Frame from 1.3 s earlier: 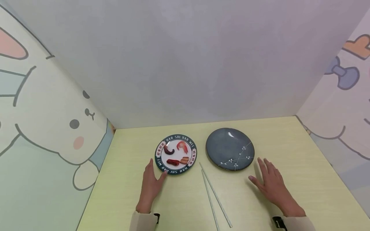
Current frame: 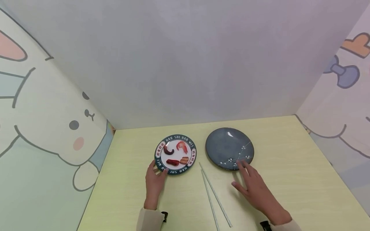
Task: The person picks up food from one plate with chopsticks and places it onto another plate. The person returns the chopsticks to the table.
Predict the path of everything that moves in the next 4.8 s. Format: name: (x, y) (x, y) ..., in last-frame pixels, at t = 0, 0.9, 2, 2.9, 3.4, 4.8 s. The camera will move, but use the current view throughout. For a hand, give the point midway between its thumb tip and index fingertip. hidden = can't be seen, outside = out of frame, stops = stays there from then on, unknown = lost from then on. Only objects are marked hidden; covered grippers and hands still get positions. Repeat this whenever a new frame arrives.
pair of pale green chopsticks: (213, 196) (213, 196) (213, 197) (210, 198) (208, 198) (198, 202)
right hand: (236, 174) (222, 185) (213, 197) (206, 201) (205, 194) (208, 192)

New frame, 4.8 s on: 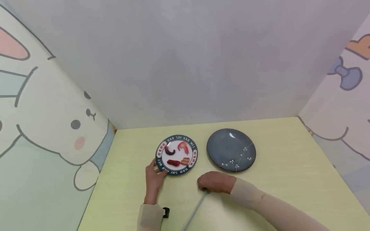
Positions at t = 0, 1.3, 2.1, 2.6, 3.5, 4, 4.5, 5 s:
pair of pale green chopsticks: (199, 203) (224, 162) (230, 169) (228, 167) (226, 166) (221, 165) (221, 165) (218, 161)
right hand: (210, 193) (211, 176) (210, 168) (212, 168) (209, 167) (210, 163) (208, 162) (206, 160)

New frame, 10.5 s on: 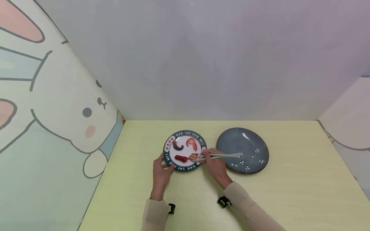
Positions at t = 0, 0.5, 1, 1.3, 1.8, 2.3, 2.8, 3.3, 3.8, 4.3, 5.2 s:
pair of pale green chopsticks: (216, 156) (218, 156) (217, 155) (215, 155) (216, 158) (217, 152) (216, 153) (218, 153) (216, 155) (214, 149) (215, 146)

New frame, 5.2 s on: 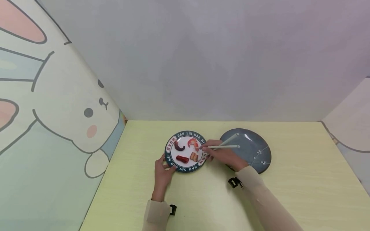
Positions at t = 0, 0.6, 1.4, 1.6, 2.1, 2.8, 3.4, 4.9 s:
pair of pale green chopsticks: (216, 147) (213, 147) (214, 152) (216, 153) (219, 153) (224, 154) (234, 154) (268, 156)
striped pork belly piece: (194, 157) (192, 157) (193, 157) (193, 157) (194, 155) (198, 154) (203, 151) (233, 144)
right hand: (201, 151) (199, 152) (200, 153) (201, 153) (204, 152) (210, 151) (219, 150) (253, 146)

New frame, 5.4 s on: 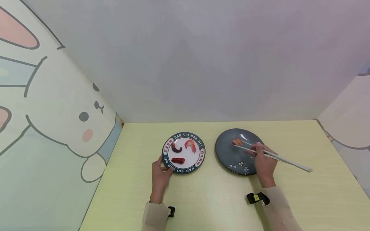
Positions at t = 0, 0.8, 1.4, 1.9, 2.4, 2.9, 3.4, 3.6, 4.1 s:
pair of pale green chopsticks: (272, 156) (280, 155) stops
striped pork belly piece: (238, 142) (247, 142) stops
right hand: (257, 145) (267, 144) stops

